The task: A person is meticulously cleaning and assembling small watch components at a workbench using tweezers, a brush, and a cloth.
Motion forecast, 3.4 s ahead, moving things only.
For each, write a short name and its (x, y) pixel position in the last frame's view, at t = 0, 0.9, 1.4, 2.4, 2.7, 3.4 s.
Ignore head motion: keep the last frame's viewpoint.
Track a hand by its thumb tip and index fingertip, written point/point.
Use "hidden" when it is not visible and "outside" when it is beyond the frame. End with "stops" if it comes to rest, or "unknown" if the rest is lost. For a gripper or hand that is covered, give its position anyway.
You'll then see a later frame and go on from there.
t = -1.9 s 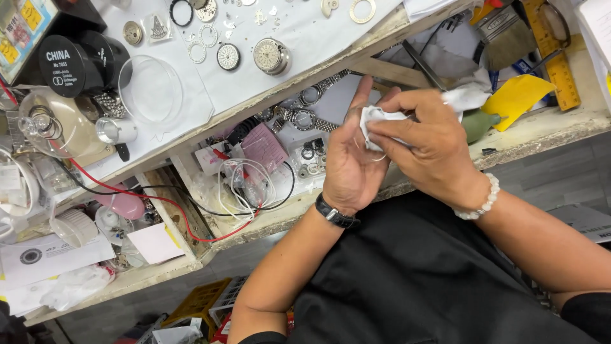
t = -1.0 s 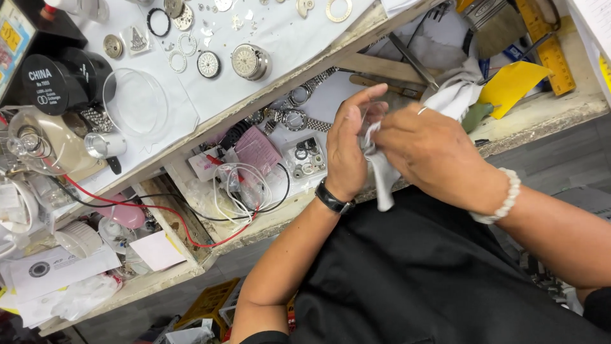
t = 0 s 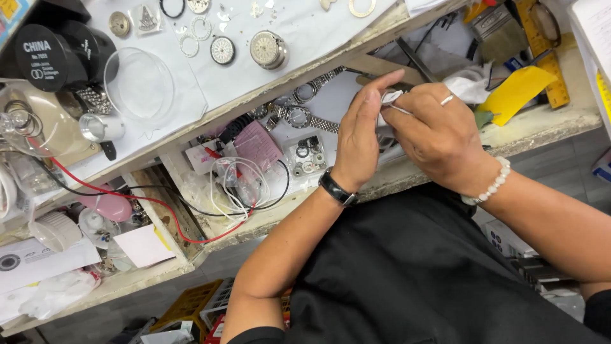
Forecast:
white cleaning cloth: (430, 94) (399, 116) (426, 95) (453, 95) (455, 99) (432, 93)
small clear round dish: (387, 113) (385, 109) (388, 106) (404, 112) (418, 119) hidden
left hand: (369, 92)/(397, 69) (366, 87)/(401, 75) (361, 84)/(388, 78) (382, 88)/(416, 76) (405, 97)/(429, 86) (395, 74)/(404, 64)
right hand: (393, 110)/(386, 113) (405, 117)/(391, 102) (393, 141)/(386, 132) (399, 130)/(394, 135) (417, 142)/(414, 146) (432, 103)/(455, 68)

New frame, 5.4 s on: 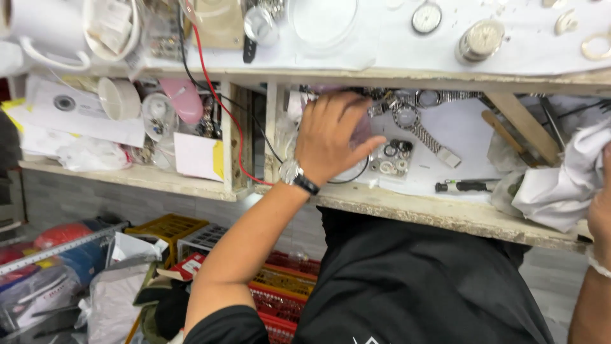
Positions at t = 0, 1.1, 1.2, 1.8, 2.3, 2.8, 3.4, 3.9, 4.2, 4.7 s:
white cleaning cloth: (568, 182) (540, 186) (497, 178) (586, 191) (596, 193) (608, 190) (516, 152) (543, 180) (592, 172) (597, 183)
wide clear round dish lid: (323, 17) (432, 160) (447, 171) (460, 164) (481, 168) (482, 162) (499, 155) (504, 157) (555, 172) (529, 169)
left hand: (388, 137)/(366, 99) (418, 187)/(473, 120) (437, 203)/(488, 128) (448, 132)/(491, 131) (474, 146)/(508, 148) (468, 135)/(504, 131) (488, 139)/(522, 130) (523, 141)/(512, 120) (577, 188)/(565, 124) (520, 165)/(552, 176)
right hand: (606, 179)/(610, 150) (552, 182)/(559, 170) (510, 178)/(510, 169) (472, 194)/(459, 187) (476, 190)/(471, 189) (480, 163)/(475, 166) (505, 164)/(501, 160) (586, 177)/(583, 165) outside/(589, 144) (542, 168)/(512, 149)

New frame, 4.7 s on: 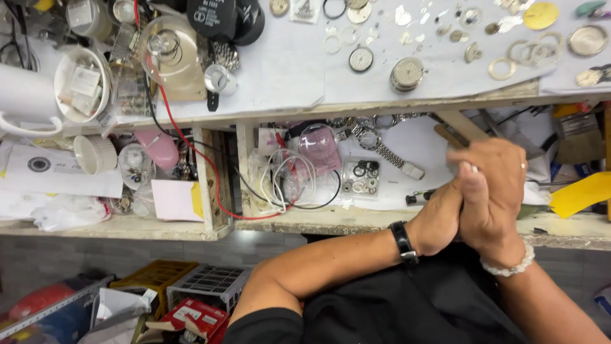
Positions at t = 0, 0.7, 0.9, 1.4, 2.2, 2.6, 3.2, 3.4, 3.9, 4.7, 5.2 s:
white cleaning cloth: (520, 185) (531, 196) (540, 189) (491, 175) (553, 166) stops
small clear round dish: (318, 141) (318, 141) (318, 141) (318, 141) (318, 141) (311, 147) (273, 129) (267, 85) (266, 66) stops
wide clear round dish lid: (470, 177) (449, 176) (456, 183) (475, 202) (404, 174) (311, 143) (273, 127) (267, 82) (266, 65) stops
left hand: (464, 174)/(496, 179) (418, 134)/(487, 149) (443, 147)/(505, 155) (471, 165)/(507, 192) (378, 164)/(390, 145) (282, 155)/(267, 122) (261, 153)/(262, 137) (278, 158)/(277, 141) (302, 161)/(299, 154) (433, 104)/(406, 25) (427, 106)/(405, 26)
right hand: (476, 176)/(454, 161) (595, 169)/(552, 163) (464, 198)/(451, 158) (508, 142)/(506, 144) (390, 204)/(392, 155) (321, 168)/(293, 136) (271, 148)/(240, 96) (256, 113)/(255, 66) (273, 147)/(286, 121) outside (582, 171)/(600, 159)

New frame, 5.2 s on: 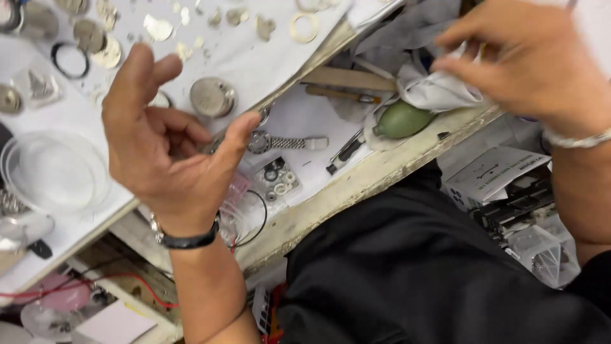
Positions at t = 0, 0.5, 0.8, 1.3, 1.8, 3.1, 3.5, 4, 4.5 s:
steel tweezers: (372, 67) (372, 67) (385, 72) outside outside outside (454, 59) (376, 226) (319, 286)
left hand: (255, 114)/(136, 66) (248, 110)/(133, 73) (244, 141)/(110, 90) (292, 31)/(302, 0) outside outside outside (287, 266)/(284, 260) (287, 219)/(264, 230)
right hand: (440, 63)/(447, 42) (377, 79)/(380, 62) (403, 83)/(402, 67) (525, 3)/outside outside outside (474, 56)/(447, 39) (332, 247)/(317, 235) (330, 319)/(289, 312)

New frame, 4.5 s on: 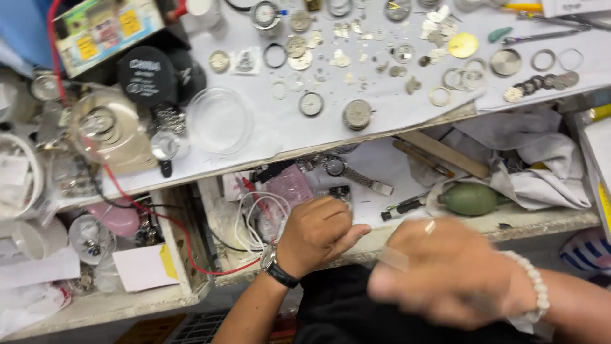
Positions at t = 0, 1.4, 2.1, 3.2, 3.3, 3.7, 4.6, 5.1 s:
steel tweezers: (420, 272) (561, 171) (593, 179) (594, 163) (598, 165) (588, 166) (567, 164) (570, 166)
pale metal watch calendar disc: (570, 79) (570, 79) (570, 79) (568, 81) (572, 79) (565, 81) (547, 76) (551, 77)
left hand: (369, 229)/(340, 232) (402, 201)/(395, 202) (405, 203)/(397, 204) stops
right hand: (427, 299)/(379, 288) (547, 126)/(549, 121) (582, 129)/(587, 125) (586, 119)/(585, 114) (593, 117)/(590, 114) (582, 120)/(579, 119) (566, 115)/(562, 115) (562, 117)/(559, 117)

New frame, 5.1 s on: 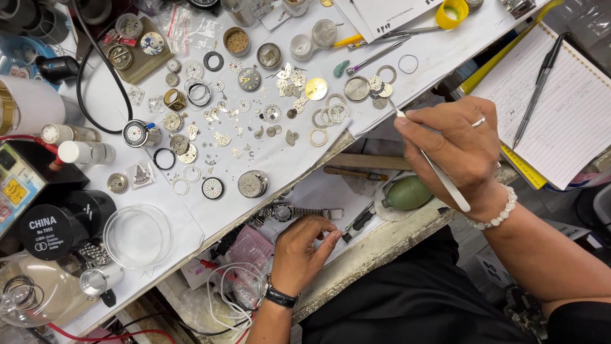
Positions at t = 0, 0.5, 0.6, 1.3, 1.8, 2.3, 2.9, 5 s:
steel tweezers: (432, 160) (409, 152) (400, 144) (440, 167) (430, 155) (437, 161) (420, 145) hidden
pale metal watch calendar disc: (386, 90) (385, 88) (385, 88) (385, 88) (386, 86) (387, 90) (370, 81) hidden
right hand: (408, 120)/(402, 124) (376, 114)/(372, 113) (370, 111)/(363, 107) (407, 132)/(410, 131) (406, 120)/(405, 121) (412, 125)/(407, 126) (399, 109)/(390, 114) unknown

